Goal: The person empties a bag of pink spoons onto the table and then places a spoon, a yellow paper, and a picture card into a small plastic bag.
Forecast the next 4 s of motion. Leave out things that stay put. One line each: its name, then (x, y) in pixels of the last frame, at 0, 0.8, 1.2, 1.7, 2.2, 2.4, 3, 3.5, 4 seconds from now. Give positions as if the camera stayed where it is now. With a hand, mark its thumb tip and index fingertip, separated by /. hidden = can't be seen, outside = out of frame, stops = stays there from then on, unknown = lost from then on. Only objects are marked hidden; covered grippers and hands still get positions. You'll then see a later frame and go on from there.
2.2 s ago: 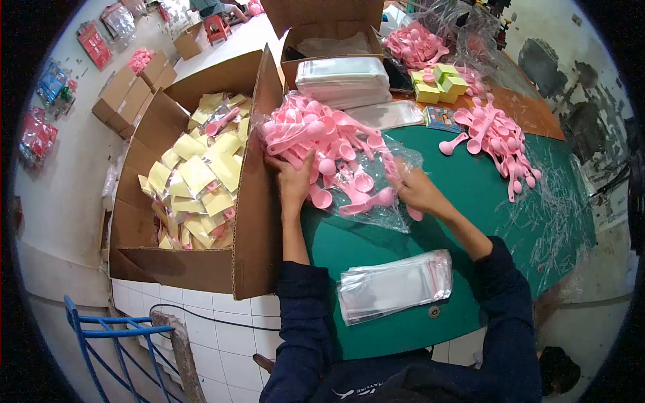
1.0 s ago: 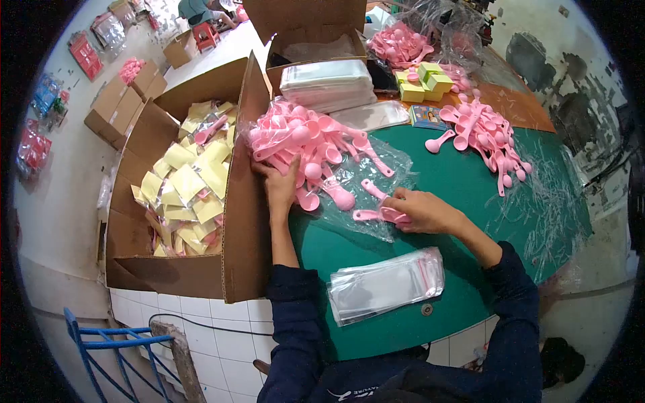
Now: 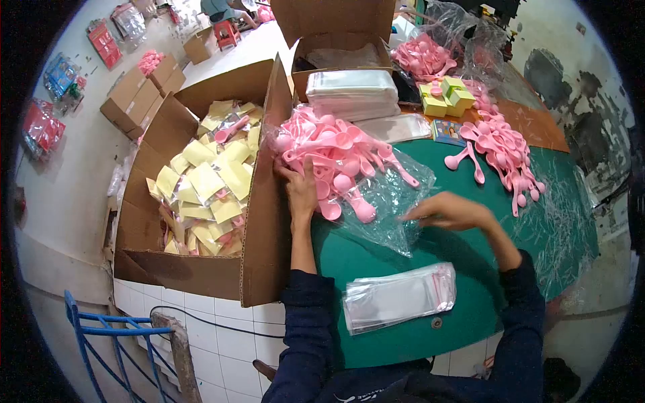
bunch of pink spoons: (355, 191) (395, 208) (404, 204) (437, 198) (442, 195) (448, 191) (501, 145) hidden hidden
bunch of pink spoons: hidden hidden hidden hidden hidden hidden (413, 200) (405, 195) (393, 181)
right hand: (423, 228)/(403, 217) (416, 225)/(406, 204) (418, 223)/(416, 212) (446, 216)/(440, 211) (449, 208)/(447, 196) (445, 208)/(444, 199) (497, 141)/(498, 136) (427, 207)/(422, 190) (383, 177)/(388, 157)

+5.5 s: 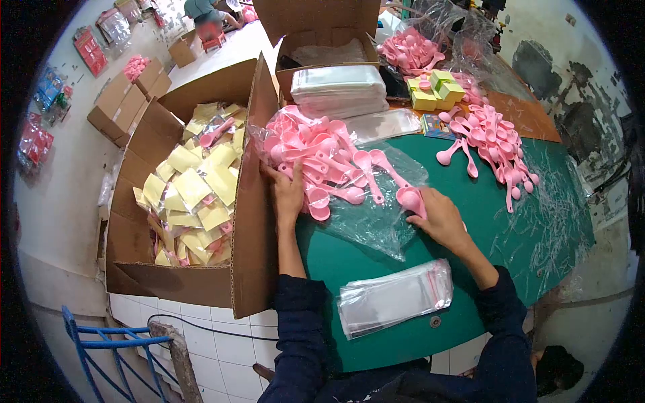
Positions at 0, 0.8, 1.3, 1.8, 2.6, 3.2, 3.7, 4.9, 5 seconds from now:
bunch of pink spoons: hidden (356, 181) (341, 176) (367, 197) (428, 197) (479, 167) hidden hidden hidden
right hand: (413, 218)/(421, 195) (358, 201)/(348, 172) (317, 194)/(331, 155) (349, 214)/(350, 192) (417, 208)/(409, 199) (464, 174)/(466, 165) (396, 215)/(384, 197) (371, 218)/(362, 201) (385, 216)/(373, 203)

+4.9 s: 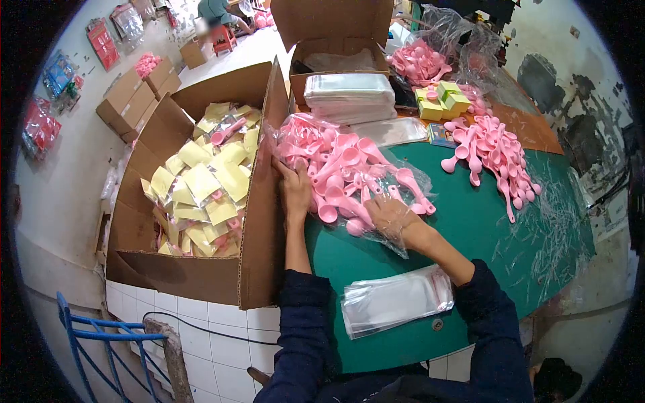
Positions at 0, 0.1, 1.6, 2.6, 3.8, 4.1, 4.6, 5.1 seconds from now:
bunch of pink spoons: (373, 200) (377, 203) (495, 145) hidden hidden hidden hidden hidden
bunch of pink spoons: hidden hidden hidden (366, 183) (357, 178) (366, 210) (425, 221) (454, 209)
right hand: (378, 219)/(370, 203) (391, 217)/(380, 204) (501, 149)/(508, 139) (407, 200)/(410, 185) (366, 189)/(348, 171) (378, 227)/(371, 214) (442, 229)/(433, 218) (477, 210)/(463, 202)

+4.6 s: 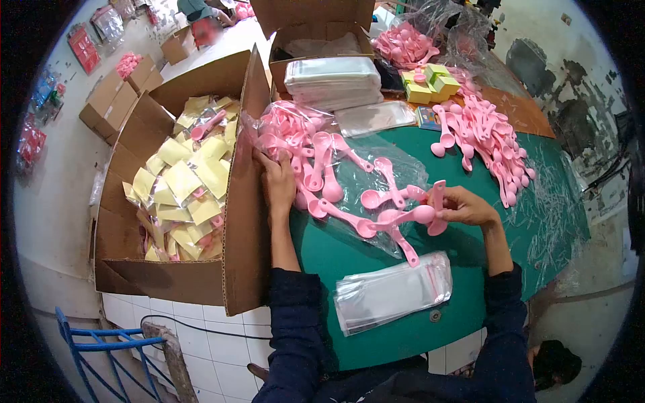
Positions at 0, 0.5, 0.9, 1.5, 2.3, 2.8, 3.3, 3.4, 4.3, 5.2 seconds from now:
bunch of pink spoons: (418, 210) (448, 196) (451, 163) (450, 151) hidden hidden hidden hidden hidden hidden
bunch of pink spoons: (383, 205) (383, 205) (383, 205) (383, 205) (384, 203) (342, 200) (469, 185) (500, 136) hidden hidden
bunch of pink spoons: hidden hidden hidden hidden hidden hidden (316, 173) (316, 173) (312, 169) (409, 215)
right hand: (437, 218)/(426, 206) (472, 197)/(457, 188) (470, 164)/(457, 161) (470, 171)/(470, 165) (397, 226)/(394, 194) (357, 221)/(358, 205) (483, 208)/(471, 191) (503, 157)/(501, 141) (304, 180)/(319, 142) (418, 245)/(400, 184)

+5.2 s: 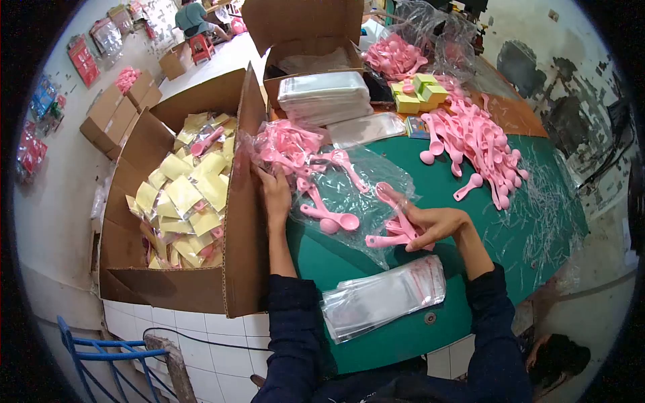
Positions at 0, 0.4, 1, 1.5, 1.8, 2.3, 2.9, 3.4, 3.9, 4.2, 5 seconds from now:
bunch of pink spoons: hidden hidden (300, 155) (299, 161) (325, 173) (379, 213) (457, 198) hidden hidden hidden hidden
bunch of pink spoons: hidden hidden hidden hidden hidden (343, 213) (343, 213) (347, 215) (351, 223) (346, 225) (363, 213)
right hand: (408, 249)/(389, 192) (431, 249)/(401, 196) (460, 193)/(453, 189) (298, 184)/(290, 146) (335, 187)/(324, 170) (384, 228)/(365, 196) (468, 215)/(457, 189) (385, 245)/(371, 225) (370, 241)/(367, 208) (374, 241)/(366, 214) (382, 233)/(378, 220)

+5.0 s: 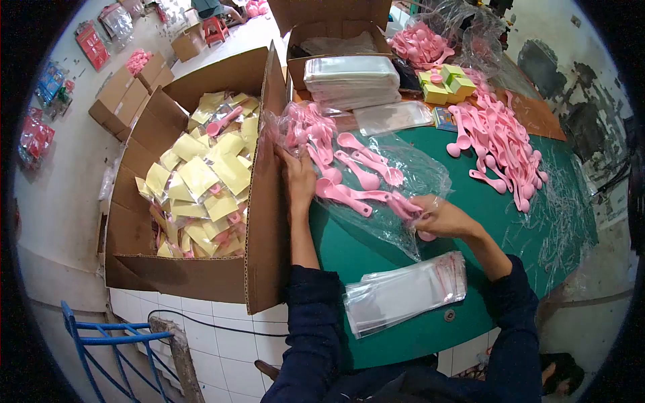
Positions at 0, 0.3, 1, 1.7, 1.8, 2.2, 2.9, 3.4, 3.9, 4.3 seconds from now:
bunch of pink spoons: (395, 205) (370, 187) (515, 135) hidden hidden hidden hidden hidden hidden hidden
bunch of pink spoons: (368, 163) (368, 163) (368, 163) (353, 170) (348, 163) (359, 173) (501, 167) hidden hidden hidden
bunch of pink spoons: hidden hidden (312, 135) (312, 135) (312, 135) (312, 135) (312, 135) (312, 135) (311, 137) (387, 201)
right hand: (411, 226)/(406, 212) (384, 201)/(380, 180) (520, 148)/(520, 139) (353, 201)/(349, 149) (353, 188)/(357, 148) (369, 189)/(373, 170) (496, 177)/(496, 171) (385, 205)/(365, 180) (327, 153)/(320, 126) (399, 216)/(395, 181)

